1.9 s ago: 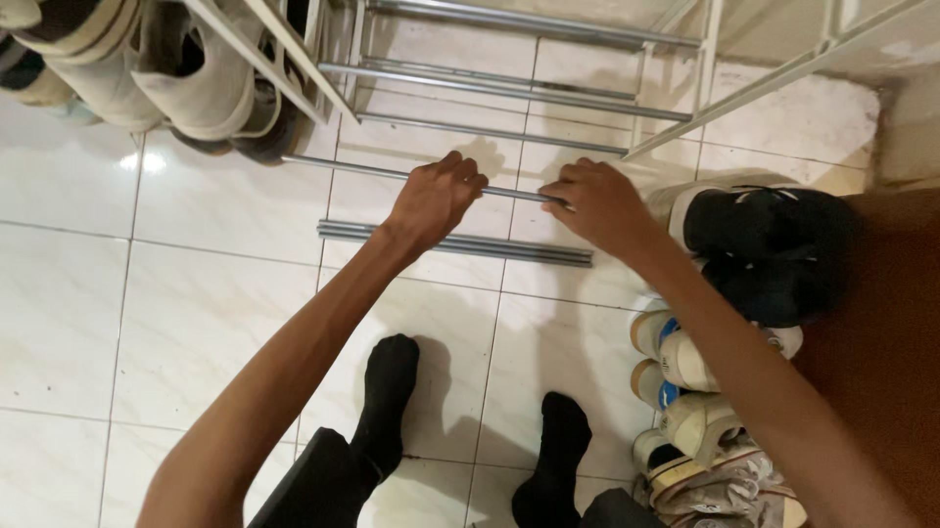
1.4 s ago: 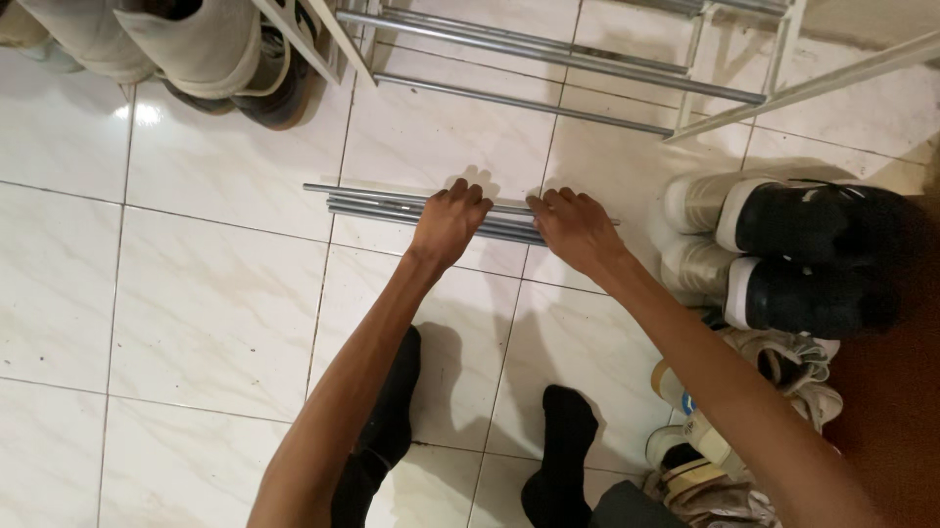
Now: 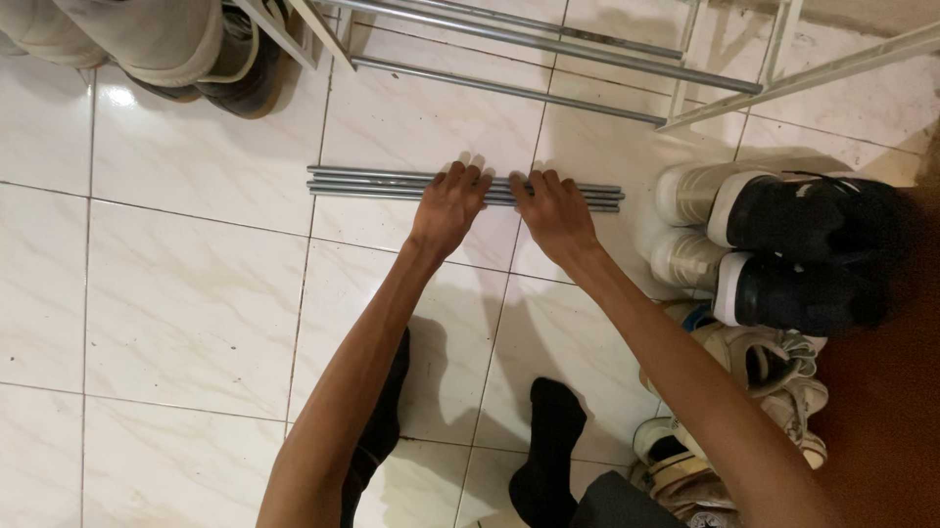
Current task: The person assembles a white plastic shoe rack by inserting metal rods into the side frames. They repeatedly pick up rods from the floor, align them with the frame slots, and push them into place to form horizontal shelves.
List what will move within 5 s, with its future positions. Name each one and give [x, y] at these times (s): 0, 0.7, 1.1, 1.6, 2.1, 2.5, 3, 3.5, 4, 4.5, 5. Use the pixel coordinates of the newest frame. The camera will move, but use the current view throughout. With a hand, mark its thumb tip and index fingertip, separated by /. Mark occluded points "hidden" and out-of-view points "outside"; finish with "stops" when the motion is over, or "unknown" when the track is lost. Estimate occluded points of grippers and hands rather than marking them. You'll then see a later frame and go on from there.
gray metal rod: [464, 179] [481, 140] stops
left hand: [478, 202]/[487, 171] [509, 152]/[511, 138] outside outside outside outside unknown
right hand: [521, 209]/[518, 175] [526, 173]/[531, 134] [568, 70]/[578, 26] outside outside outside outside unknown

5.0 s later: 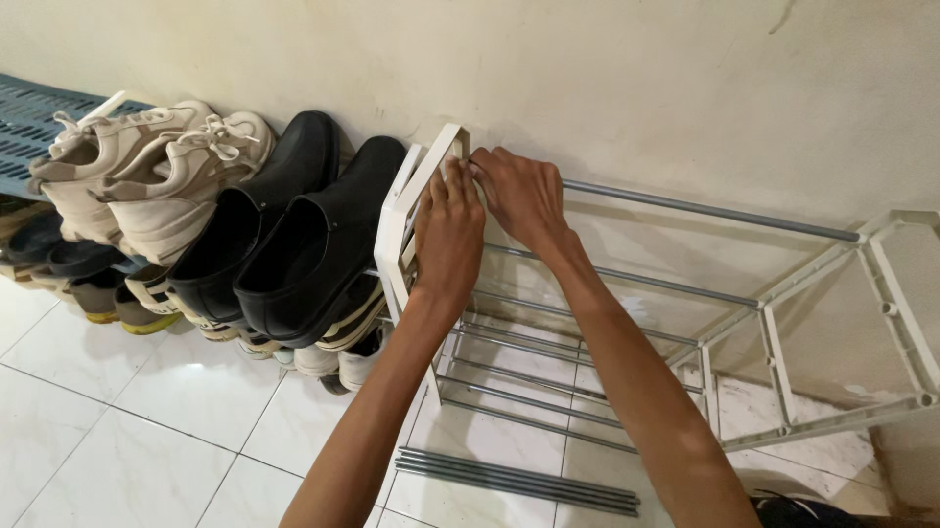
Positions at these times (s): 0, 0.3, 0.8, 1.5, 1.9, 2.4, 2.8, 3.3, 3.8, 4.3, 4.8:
gray metal rod: [656, 199] [660, 202] [655, 201] [661, 201] [658, 210] [658, 208] [666, 215] [644, 211] [629, 204] stops
left hand: [456, 221]/[461, 166] [459, 221]/[462, 166] [455, 215]/[455, 160] [460, 217]/[461, 161] [452, 204]/[455, 157] [462, 206]/[459, 160] [563, 221]/[567, 172] [731, 251]/[756, 220] [847, 244]/[854, 235] [847, 247]/[845, 241] [842, 246]/[836, 242]
right hand: [475, 166]/[482, 169] [477, 165]/[486, 169] [478, 169]/[481, 169] [483, 169]/[480, 160] [492, 199]/[480, 183] [514, 193]/[519, 184] [644, 218]/[649, 207] [785, 262]/[809, 243] [834, 297]/[873, 252] [841, 300]/[863, 258] [838, 302]/[866, 254]

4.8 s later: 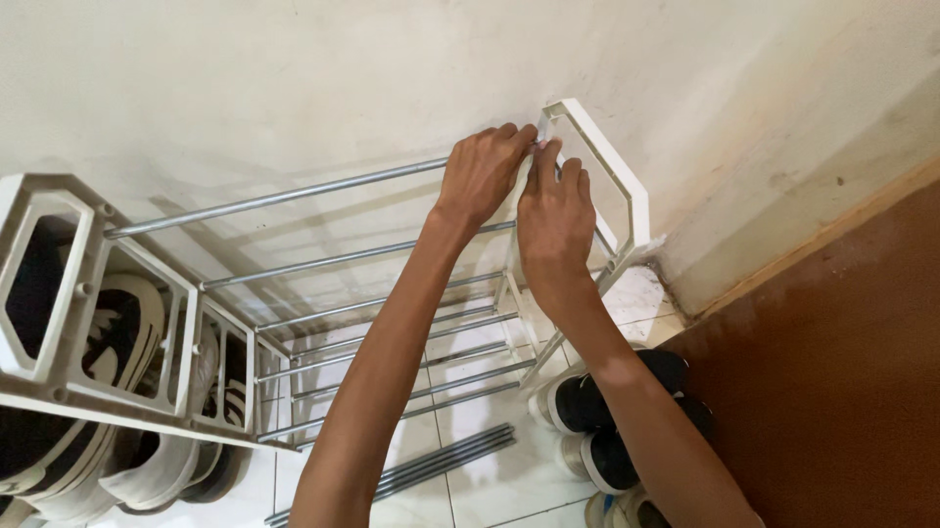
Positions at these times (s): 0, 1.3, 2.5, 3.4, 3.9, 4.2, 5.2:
gray metal rod: [331, 186] [329, 192] [328, 196] [328, 199] [321, 213] [318, 222] [366, 265]
left hand: [529, 145]/[524, 142] [530, 148]/[526, 147] [530, 156]/[530, 140] [529, 151]/[533, 146] [524, 175]/[533, 166] [527, 184]/[518, 178] [406, 263]/[414, 253]
right hand: [548, 201]/[546, 146] [549, 199]/[552, 148] [554, 197]/[554, 152] [555, 202]/[556, 152] [555, 197]/[558, 145] [551, 200]/[554, 148] [552, 234]/[540, 221]

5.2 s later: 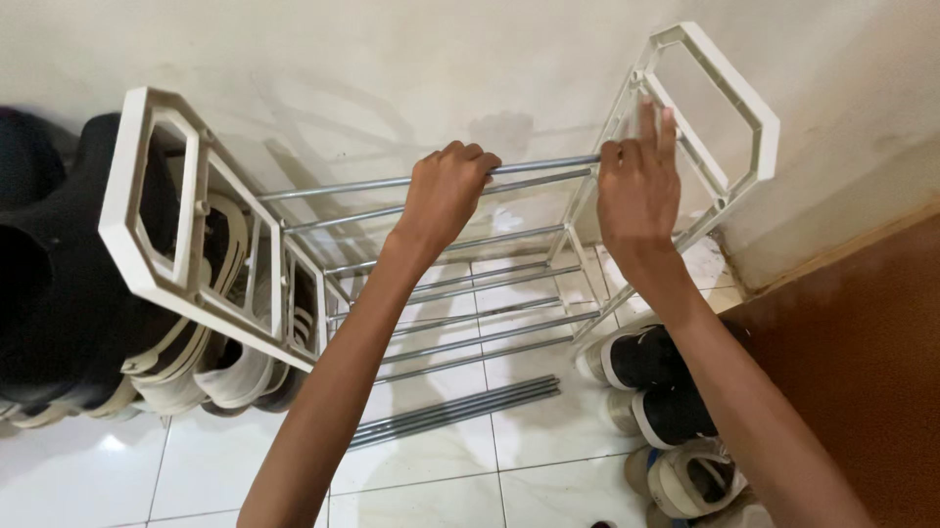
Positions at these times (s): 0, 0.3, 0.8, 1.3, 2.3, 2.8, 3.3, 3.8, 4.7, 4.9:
gray metal rod: [448, 176] [450, 201] [430, 227] [425, 215] [393, 199] [421, 246] [527, 290] [558, 317] [372, 422] [375, 426]
left hand: [484, 178]/[492, 170] [494, 197]/[505, 189] [409, 225]/[425, 206] [379, 221]/[389, 207] [399, 189]/[398, 172] [419, 225]/[421, 221] [507, 287]/[498, 277] [538, 304]/[535, 298] [400, 390]/[397, 383] [385, 404]/[384, 402]
right hand: [623, 163]/[613, 150] [595, 199]/[580, 181] [569, 216]/[548, 188] [556, 205]/[536, 165] [534, 206]/[526, 188] [529, 292]/[540, 288] [624, 311]/[626, 299] [645, 317]/[642, 301] [485, 374]/[483, 362] [464, 390]/[462, 381]

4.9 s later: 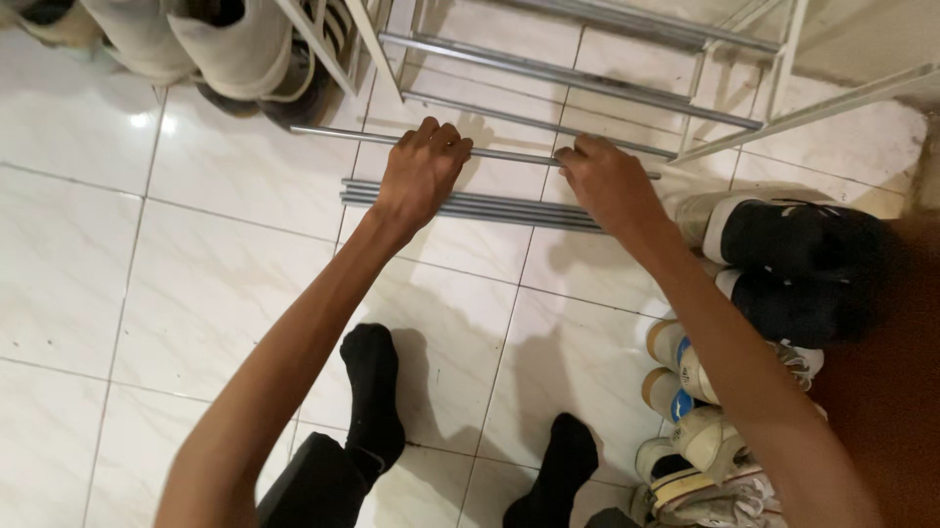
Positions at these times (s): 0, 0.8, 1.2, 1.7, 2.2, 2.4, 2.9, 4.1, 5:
gray metal rod: [476, 151] [476, 185] [476, 186] [476, 185] [490, 172] stops
left hand: [460, 157]/[460, 153] [460, 185]/[459, 184] [482, 229]/[479, 174] [479, 221]/[477, 181] [492, 201]/[487, 169] [493, 184]/[489, 162] [529, 117]/[518, 110] outside outside
right hand: [562, 175]/[563, 163] [551, 197]/[540, 189] [534, 202]/[531, 190] [519, 209]/[524, 190] [525, 197]/[529, 174] [529, 195]/[533, 173] [566, 111]/[581, 106] outside outside

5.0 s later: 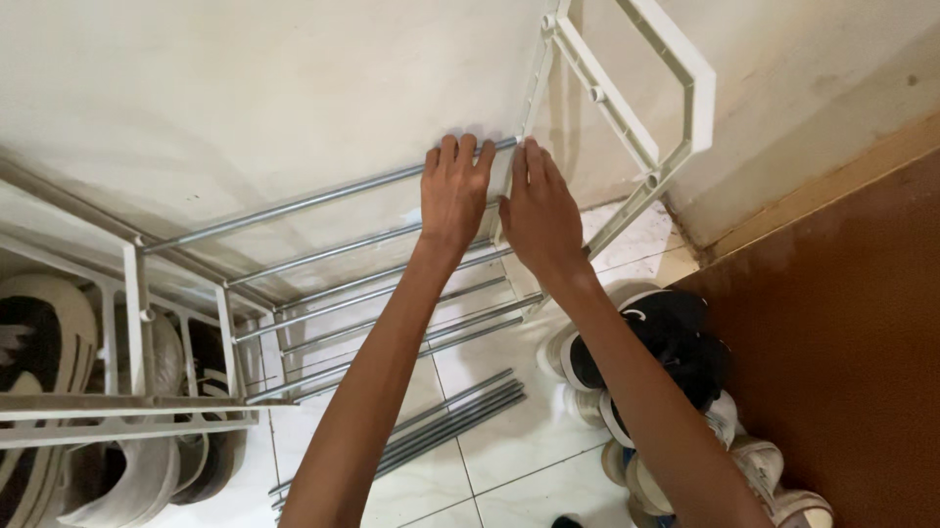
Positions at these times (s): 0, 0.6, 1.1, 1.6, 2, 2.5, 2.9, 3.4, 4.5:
left hand: [475, 170]/[486, 143] [482, 167]/[496, 139] [484, 163]/[501, 143] [492, 160]/[505, 140] [498, 157]/[508, 146] [507, 157]/[503, 149] [499, 160]/[505, 154] [508, 155]/[505, 151] [511, 150]/[502, 153]
right hand: [505, 201]/[523, 147] [506, 195]/[523, 148] [514, 199]/[525, 150] [517, 201]/[525, 151] [519, 200]/[525, 150] [527, 210]/[526, 153] stops

